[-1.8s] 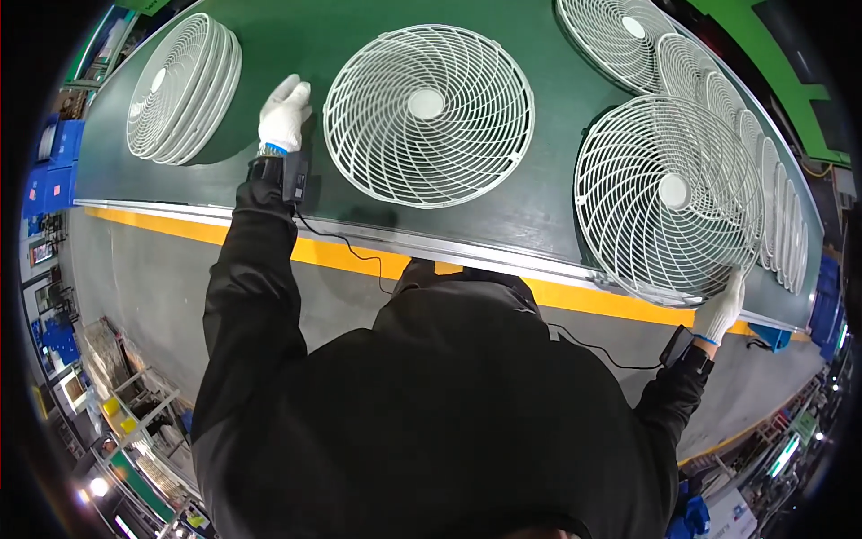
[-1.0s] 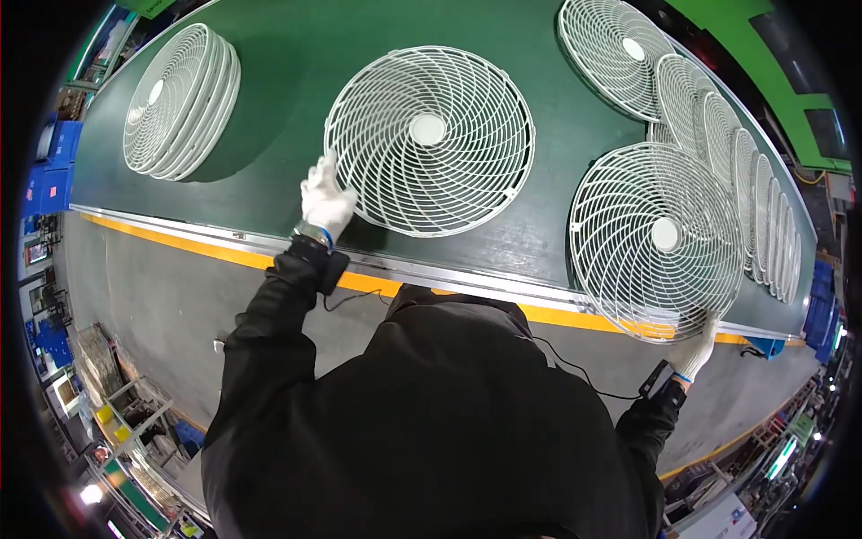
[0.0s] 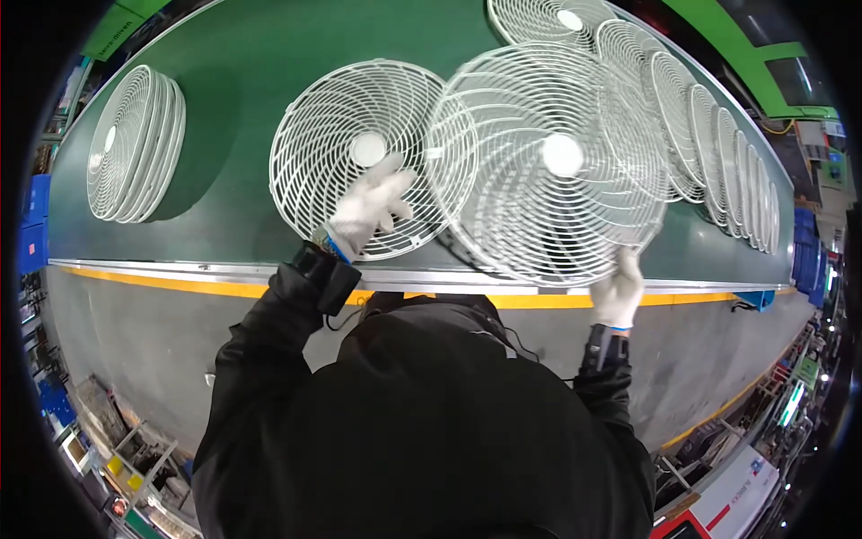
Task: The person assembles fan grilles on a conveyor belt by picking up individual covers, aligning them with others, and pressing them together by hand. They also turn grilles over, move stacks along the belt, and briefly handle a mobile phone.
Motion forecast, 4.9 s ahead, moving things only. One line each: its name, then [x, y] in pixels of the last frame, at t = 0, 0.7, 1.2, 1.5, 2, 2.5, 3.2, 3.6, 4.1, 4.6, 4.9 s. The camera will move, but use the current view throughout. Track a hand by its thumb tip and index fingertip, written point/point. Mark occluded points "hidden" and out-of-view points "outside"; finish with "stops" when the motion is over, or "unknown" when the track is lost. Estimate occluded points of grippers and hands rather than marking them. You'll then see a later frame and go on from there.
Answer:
white round fan grille: [552, 162] [486, 149] [493, 158] [491, 158] [490, 157] [493, 125] [381, 151] [380, 151] [377, 152] stops
left hand: [405, 176]/[405, 168] [368, 187]/[375, 178] [383, 202]/[383, 161] [380, 201]/[380, 160] [378, 198]/[377, 163] [370, 144]/[364, 98] [294, 212]/[295, 189] [309, 225]/[298, 197] [310, 224]/[311, 216] [315, 228]/[312, 222] [318, 229]/[310, 224]
right hand: [618, 251]/[619, 229] [610, 210]/[598, 191] [615, 207]/[595, 194] [616, 200]/[598, 188] [613, 198]/[599, 183] [657, 119]/[637, 105] [490, 156]/[484, 136] [478, 157]/[472, 138] [481, 150]/[478, 127] [477, 156]/[475, 124] [475, 156]/[471, 125]

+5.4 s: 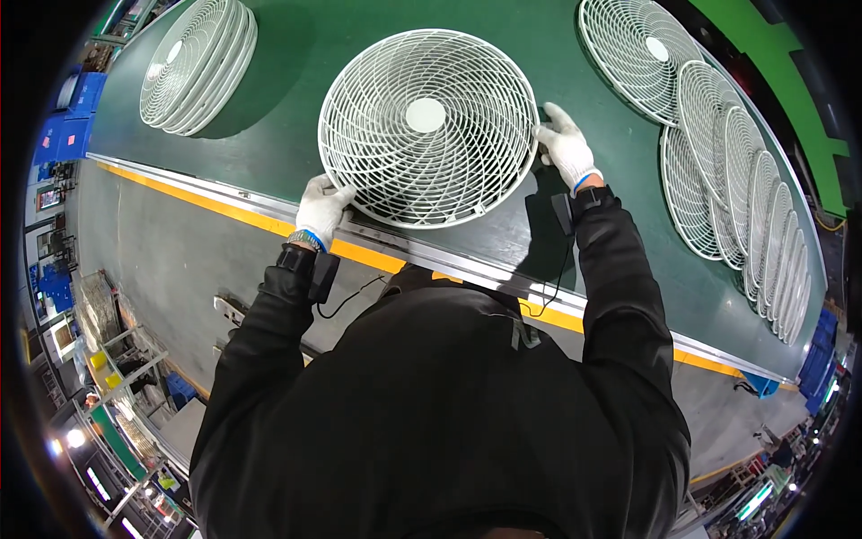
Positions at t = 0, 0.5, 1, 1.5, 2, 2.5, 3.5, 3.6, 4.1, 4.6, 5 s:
white round fan grille: [427, 127] [423, 126] [421, 123] [425, 123] [424, 123] [429, 123] [435, 119] [415, 109] [499, 175] [594, 342] [584, 300]
white round fan grille: [427, 123] [421, 121] [419, 121] [423, 119] [423, 119] [430, 118] [432, 115] [412, 105] [499, 171] [595, 338] [584, 296]
left hand: [351, 186]/[345, 181] [334, 174]/[340, 168] [336, 175]/[338, 169] [340, 176]/[338, 170] [340, 174]/[334, 166] [348, 172]/[348, 169] [314, 160]/[326, 154] [307, 153]/[321, 157] [421, 122]/[412, 148] [556, 198]/[602, 132] [619, 78]/[598, 73]
right hand: [536, 128]/[542, 111] [521, 144]/[519, 121] [518, 144]/[514, 115] [524, 124]/[527, 114] [527, 129]/[526, 121] [533, 119]/[539, 120] [504, 151]/[505, 147] [481, 172]/[486, 165] [487, 351]/[551, 327] [570, 407]/[605, 395] [582, 385]/[602, 356]

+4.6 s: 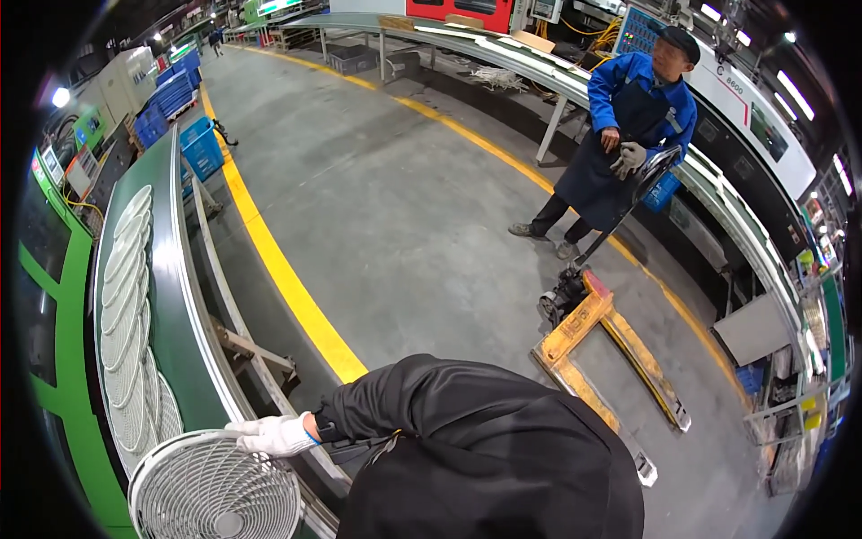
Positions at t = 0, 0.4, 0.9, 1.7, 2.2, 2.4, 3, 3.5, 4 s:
white round fan grille: [218, 499] [228, 503] [235, 533] outside outside outside outside outside outside
white round fan grille: [218, 499] [228, 503] [235, 533] outside outside outside outside outside outside
right hand: [244, 448]/[227, 424] [238, 450]/[230, 444] [217, 506]/[199, 493] outside/[193, 535] outside/[188, 529] outside/[187, 538] outside/[183, 536] [199, 509]/[182, 504] [178, 489]/[161, 484]

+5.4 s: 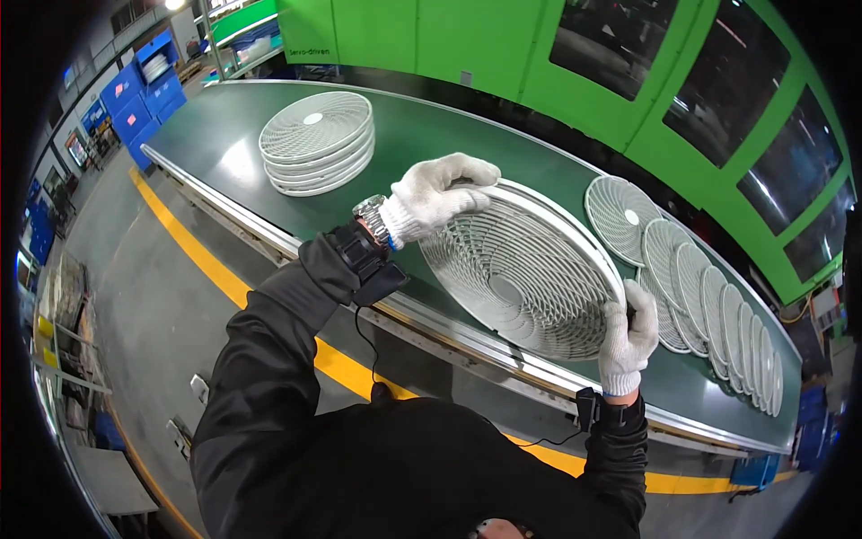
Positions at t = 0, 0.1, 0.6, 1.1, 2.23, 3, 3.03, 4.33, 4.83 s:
white round fan grille: [519, 274] [499, 269] [480, 250] [461, 243] [415, 170] [456, 252] [455, 252] [435, 216] [448, 184]
white round fan grille: [521, 269] [502, 265] [483, 245] [466, 234] [421, 167] [458, 249] [458, 250] [434, 214] [446, 182]
stack of white fan grilles: [318, 141] [318, 141] [318, 141] [318, 141] [318, 141] [308, 133] [308, 132] [311, 124] [311, 124]
white round fan grille: [671, 263] [671, 263] [671, 263] [671, 263] [671, 263] [671, 263] [671, 263] [671, 263] [677, 291]
left hand: [480, 199]/[487, 179] [442, 190]/[451, 171] [379, 173]/[385, 172] [369, 181]/[381, 187] [317, 148]/[328, 145] [319, 156]/[320, 126] [319, 156]/[320, 126] [487, 265]/[493, 251] [598, 251]/[595, 250]
right hand: [611, 303]/[624, 284] [582, 284]/[594, 266] [540, 216]/[549, 202] [538, 213]/[530, 213] [386, 205]/[392, 200] [461, 287]/[464, 286] [460, 288]/[462, 288] [562, 363]/[564, 368] [662, 324]/[668, 311]

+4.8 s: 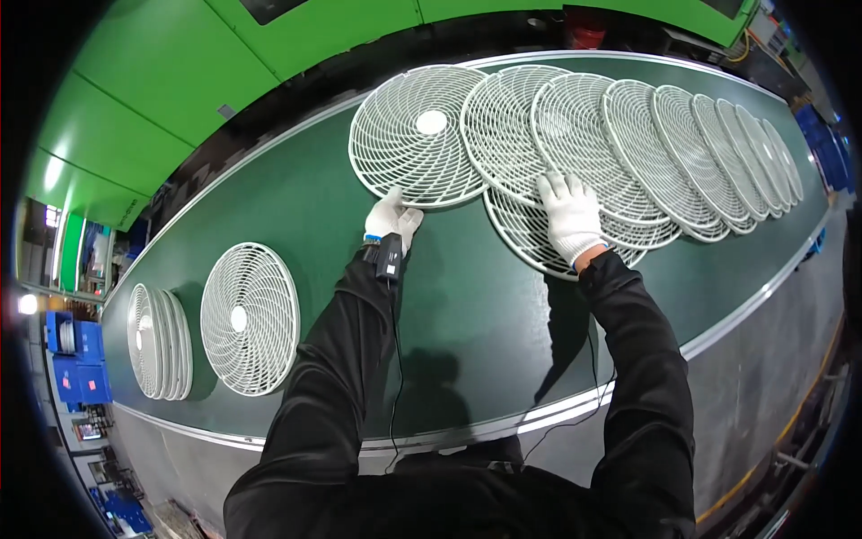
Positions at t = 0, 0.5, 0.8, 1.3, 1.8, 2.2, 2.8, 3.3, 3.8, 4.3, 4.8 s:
white round fan grille: [428, 131] [376, 218] [387, 295] [384, 205] [391, 219] [384, 227] stops
white round fan grille: [545, 132] [603, 88] [571, 114] [656, 167] [668, 198] [672, 191] [618, 160] [554, 163] [553, 167] [543, 153] [469, 160]
left hand: [402, 192]/[404, 188] [266, 254]/[262, 234] [318, 344]/[318, 332] [341, 226]/[334, 211] [412, 321]/[414, 306] [389, 310]/[394, 301] [365, 254]/[373, 253] [370, 204]/[387, 204] [370, 214]/[394, 196] [344, 182]/[382, 171] [292, 211]/[308, 192]
right hand: [552, 203]/[546, 180] [685, 119]/[681, 105] [683, 142]/[680, 121] [750, 207]/[744, 187] [757, 218]/[748, 211] [764, 205]/[747, 201] [729, 163]/[709, 157] [687, 140]/[664, 142] [681, 134]/[657, 141] [677, 121]/[652, 127] [597, 66]/[559, 80]

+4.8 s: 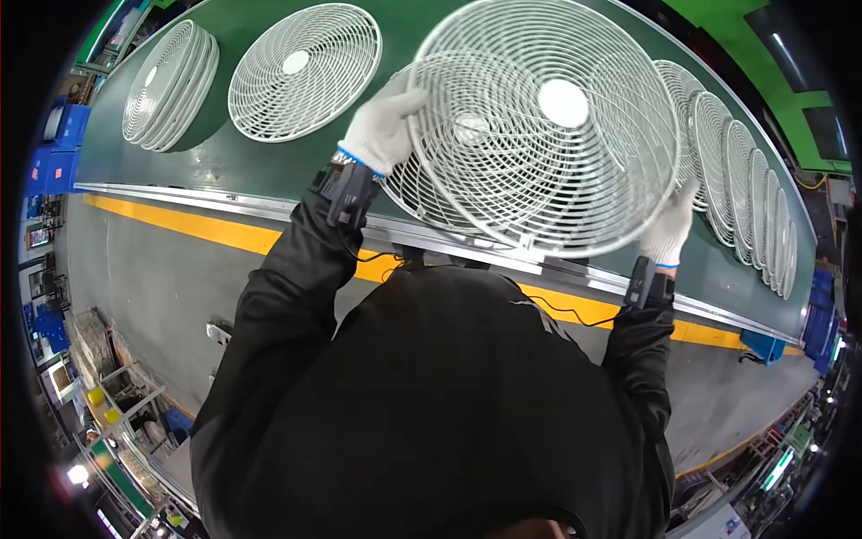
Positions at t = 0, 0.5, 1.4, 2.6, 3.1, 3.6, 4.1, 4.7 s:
white round fan grille: [550, 119] [472, 130] [476, 132] [474, 135] [476, 134] [472, 134] [472, 138] [466, 137]
left hand: [418, 94]/[435, 81] [371, 130]/[376, 107] [382, 128]/[381, 113] [376, 138]/[382, 135] [373, 140]/[374, 143] [375, 139]/[378, 141] [366, 139]/[362, 131] [369, 151]/[370, 147]
right hand: [677, 178]/[651, 156] [546, 198]/[549, 187] [532, 211]/[543, 196] [555, 184]/[562, 199] [557, 185]/[564, 200] [554, 187]/[562, 201] [560, 187]/[571, 190] [556, 183]/[553, 178]

